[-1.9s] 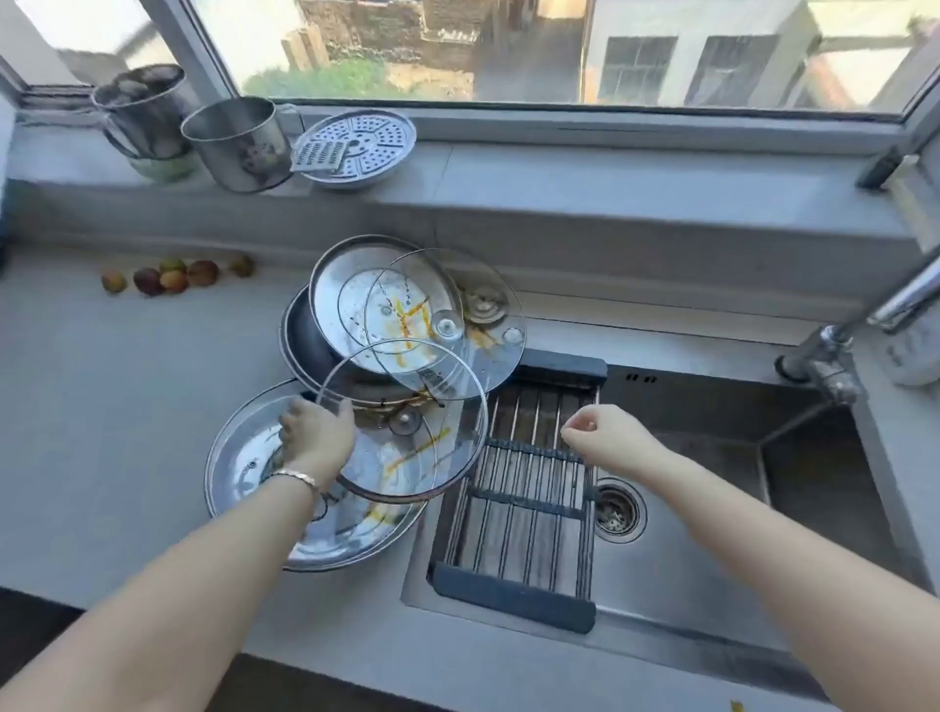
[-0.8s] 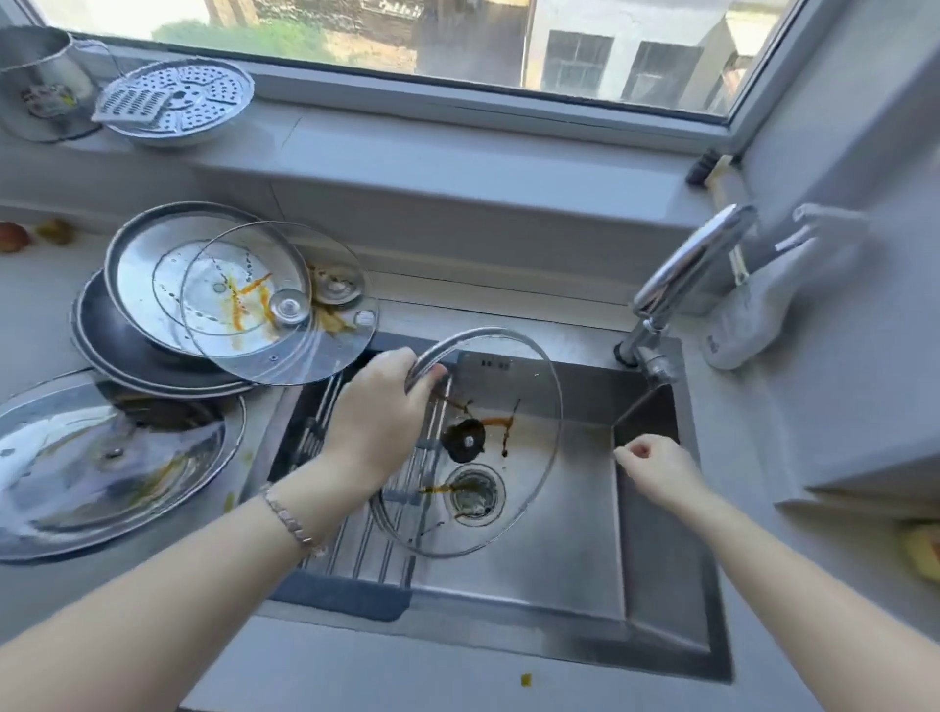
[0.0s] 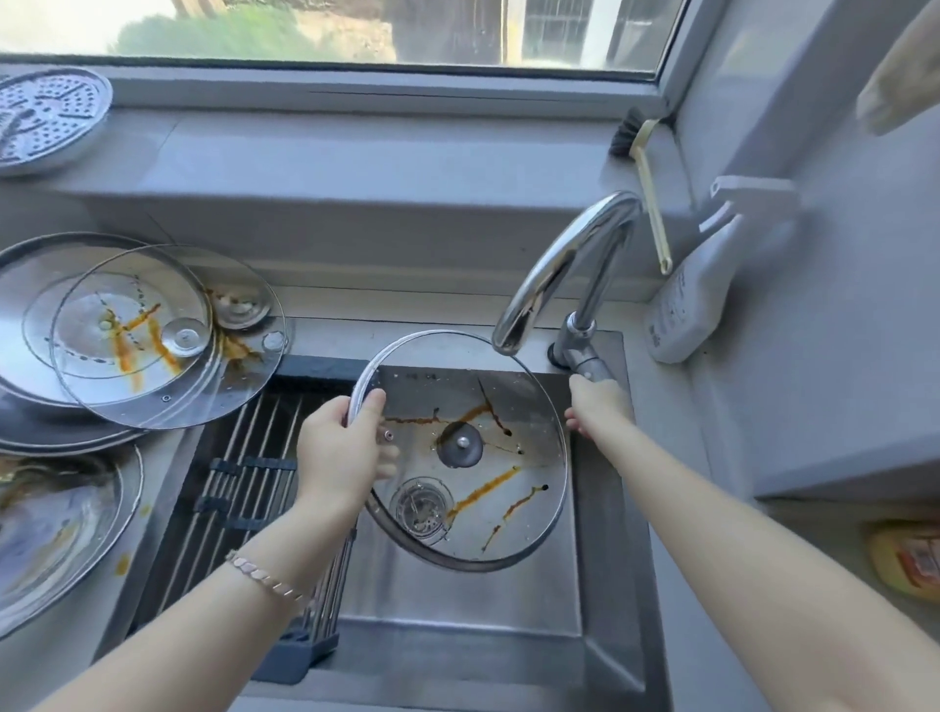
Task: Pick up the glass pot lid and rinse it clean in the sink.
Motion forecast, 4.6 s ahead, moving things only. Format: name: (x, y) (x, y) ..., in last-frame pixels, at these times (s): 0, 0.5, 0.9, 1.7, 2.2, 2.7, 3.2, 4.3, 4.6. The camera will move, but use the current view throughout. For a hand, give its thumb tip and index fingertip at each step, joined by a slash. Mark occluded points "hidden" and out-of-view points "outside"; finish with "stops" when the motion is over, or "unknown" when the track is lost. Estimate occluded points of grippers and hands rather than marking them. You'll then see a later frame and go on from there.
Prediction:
glass pot lid with black knob: (460, 448) (463, 439) (453, 443) (474, 477) (476, 487) (473, 502) (425, 445) (398, 389) (416, 396)
left hand: (376, 389)/(381, 421) (375, 380)/(382, 412) (370, 384)/(380, 415) (378, 411)/(388, 441) (383, 421)/(391, 451) (378, 438)/(389, 463) (333, 407)/(347, 442) (300, 360)/(314, 395) (310, 365)/(325, 399)
right hand: (576, 382)/(568, 398) (581, 390)/(575, 407) (548, 381)/(586, 367) (411, 480)/(439, 403) (426, 448)/(446, 373) (383, 474)/(389, 401) (433, 489)/(487, 440) (418, 536)/(420, 512) (432, 529)/(440, 534)

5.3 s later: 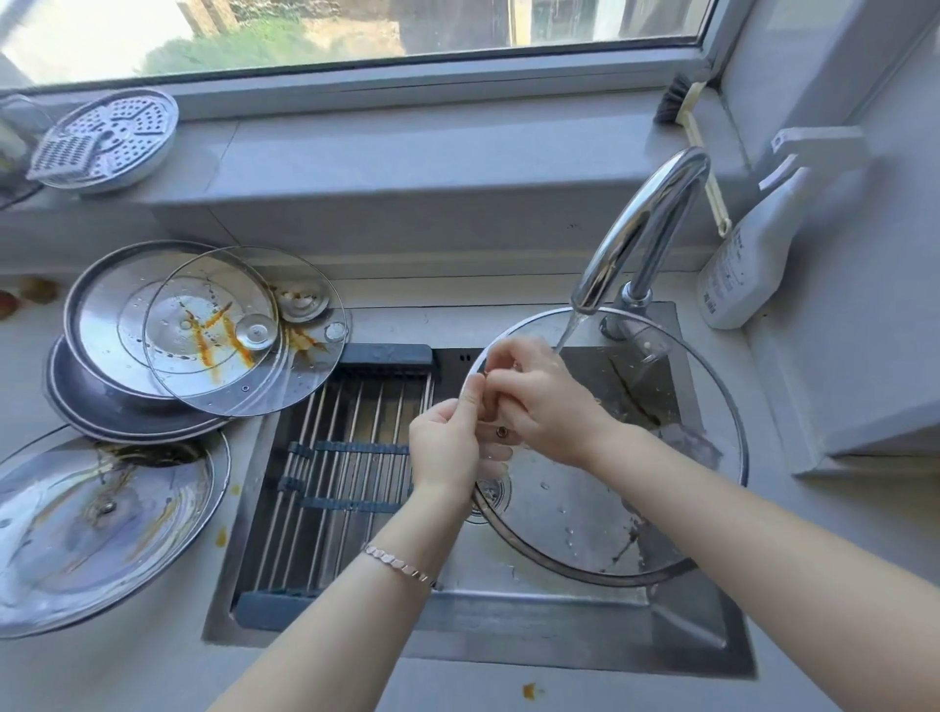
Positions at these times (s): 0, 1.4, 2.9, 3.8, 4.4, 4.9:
glass pot lid with black knob: (605, 445) (554, 431) (496, 413) (476, 401) (499, 419) (522, 463)
left hand: (479, 371)/(496, 418) (585, 476)/(594, 461) (416, 360)/(465, 373) (375, 384)/(434, 382) (396, 390)/(459, 402) (415, 398)/(472, 431)
right hand: (496, 391)/(486, 407) (563, 418)/(578, 415) (438, 458)/(439, 399) (528, 458)/(558, 384) (567, 400)/(571, 350) (555, 409)/(530, 370)

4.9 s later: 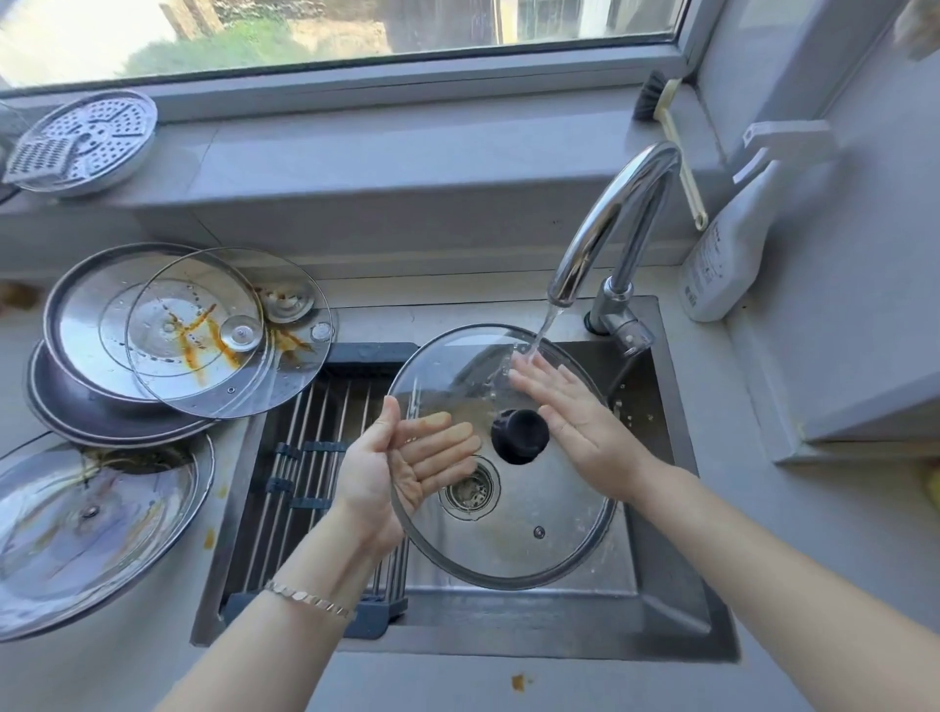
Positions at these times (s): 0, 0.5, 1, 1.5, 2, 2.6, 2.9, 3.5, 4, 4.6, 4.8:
glass pot lid with black knob: (504, 455) (509, 477) (470, 434) (457, 442) (474, 425) (545, 401) (493, 435) (482, 440) (478, 428) (529, 436) (546, 452)
left hand: (398, 394)/(455, 425) (429, 400)/(476, 440) (478, 425)/(451, 452) (455, 412)/(447, 430) (372, 390)/(405, 409) (452, 437)/(501, 450) (379, 411)/(414, 429) (381, 390)/(411, 413) (373, 384)/(399, 401) (448, 428)/(433, 424) (506, 501)/(502, 433)
right hand: (536, 402)/(511, 364) (496, 384)/(472, 354) (478, 391)/(464, 378) (474, 377)/(460, 362) (550, 355)/(540, 379) (627, 311)/(604, 350) (585, 387)/(578, 399) (461, 390)/(509, 404) (483, 374)/(508, 393) (600, 363)/(595, 387) (607, 393)/(603, 404)

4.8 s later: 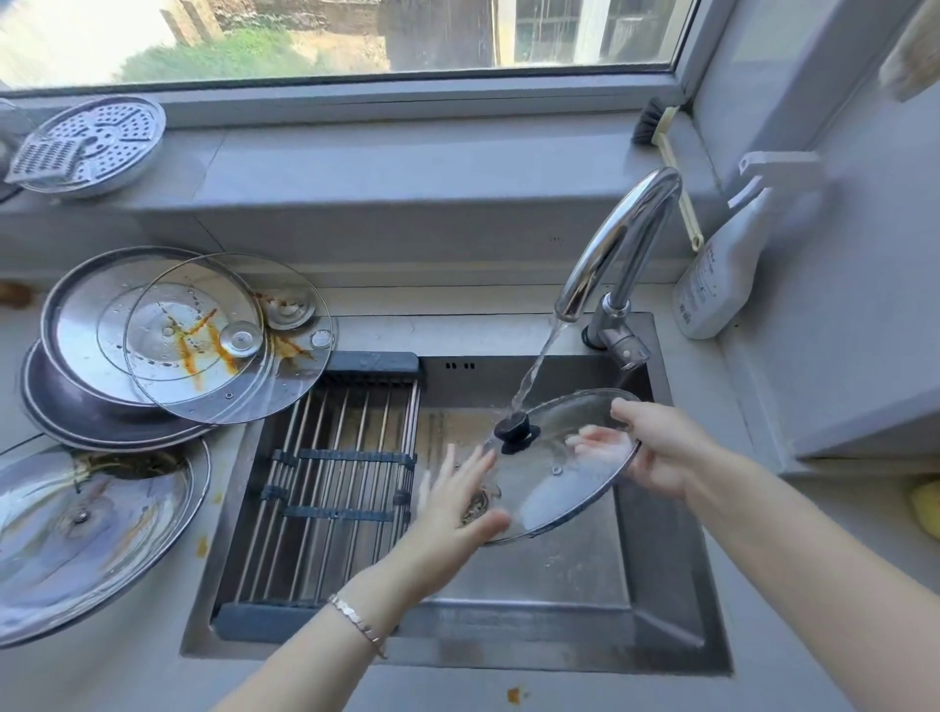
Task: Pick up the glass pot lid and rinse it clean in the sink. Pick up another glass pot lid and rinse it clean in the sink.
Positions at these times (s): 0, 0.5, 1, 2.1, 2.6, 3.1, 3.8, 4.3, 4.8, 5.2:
glass pot lid with black knob: (546, 464) (524, 446) (521, 448) (481, 464) (499, 453) (529, 497) (496, 537) (420, 487) (352, 453) (349, 454)
left hand: (510, 511)/(504, 444) (492, 472)/(486, 439) (427, 413)/(461, 429) (450, 429)/(463, 430) (441, 446)/(483, 410) (451, 497)/(504, 471) (482, 552)/(497, 554) (282, 499)/(314, 437) (267, 496)/(287, 466) (265, 496)/(283, 466)
right hand: (607, 406)/(603, 417) (592, 385)/(583, 406) (621, 396)/(600, 404) (612, 386)/(622, 383) (587, 405)/(584, 405) (617, 441)/(601, 437) (479, 480)/(481, 460) (403, 463)/(415, 453) (337, 443)/(346, 435) (324, 457)/(340, 430)

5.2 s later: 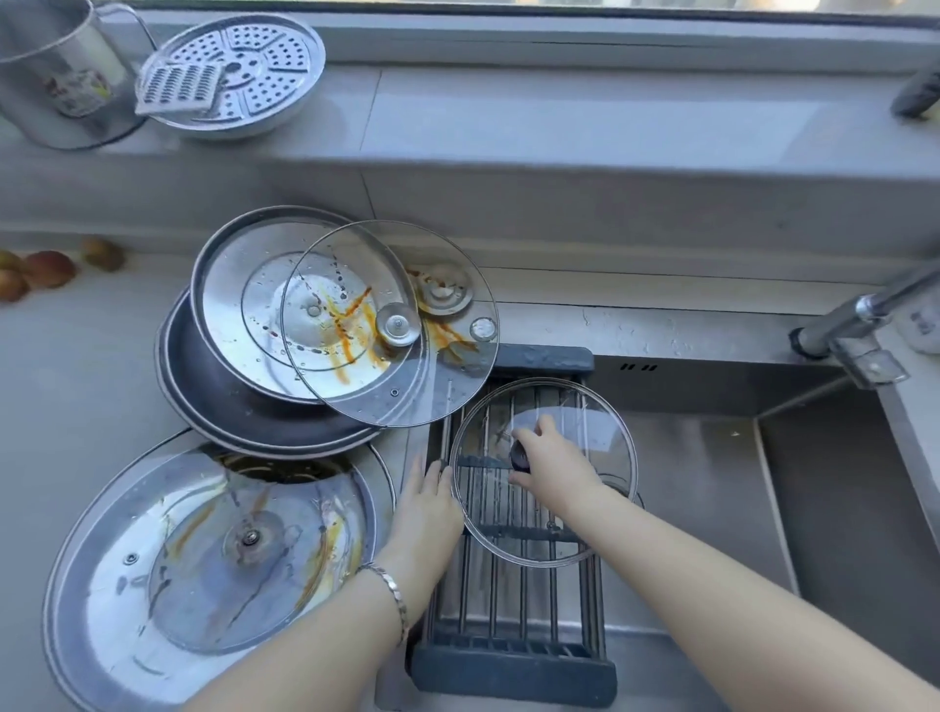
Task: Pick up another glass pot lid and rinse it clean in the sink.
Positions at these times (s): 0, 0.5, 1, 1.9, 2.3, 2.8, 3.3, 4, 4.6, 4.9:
glass pot lid with metal knob: (389, 323) (391, 325) (396, 335) (768, 436) (776, 458) (752, 438) (748, 452) (767, 459) (831, 488) (841, 499)
chrome faucet handle: (872, 366) (872, 366) (872, 366) (872, 366) (872, 366) (893, 366) (863, 368) (901, 368) outside outside
left hand: (443, 515)/(450, 478) (330, 369)/(287, 389) (287, 358)/(300, 356) (676, 394)/(702, 426) (731, 438)/(733, 465) (679, 396)/(704, 433) (675, 392)/(690, 435) (686, 398)/(713, 441) (749, 415)/(762, 459) (753, 419)/(768, 465)
right hand: (508, 471)/(516, 439) (540, 428)/(534, 423) (572, 449)/(560, 445) outside/(915, 418) outside/(923, 436) (893, 360)/(891, 397) (887, 388)/(860, 400) (888, 382)/(912, 377) (826, 535)/(771, 449) (843, 526)/(798, 435)

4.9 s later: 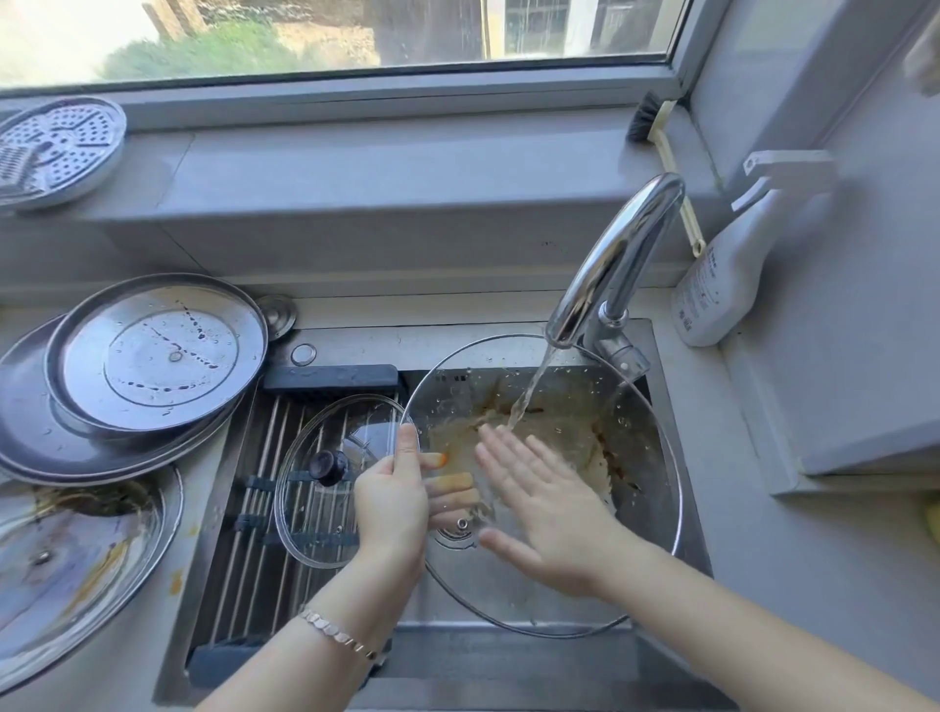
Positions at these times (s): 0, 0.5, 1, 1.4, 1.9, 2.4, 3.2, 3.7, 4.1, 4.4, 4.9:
glass pot lid with metal knob: (540, 484) (555, 507) (551, 513) (492, 484) (482, 453) (445, 419) (550, 477) (544, 464) (493, 488) (539, 508) (577, 563)
left hand: (410, 420)/(445, 459) (418, 436)/(453, 471) (417, 436)/(450, 476) (368, 424)/(403, 465) (353, 413)/(395, 450) (309, 408)/(362, 436) (394, 446)/(443, 479) (392, 435)/(442, 457) (383, 436)/(420, 471) (461, 486)/(468, 504) (570, 558)/(560, 515)
right hand: (476, 507)/(483, 430) (438, 493)/(437, 424) (440, 465)/(445, 393) (547, 453)/(567, 389) (482, 525)/(492, 456) (519, 513)/(532, 456) (515, 392)/(556, 330) (435, 530)/(417, 464) (595, 553)/(574, 472) (499, 610)/(491, 507) (569, 528)/(567, 543)

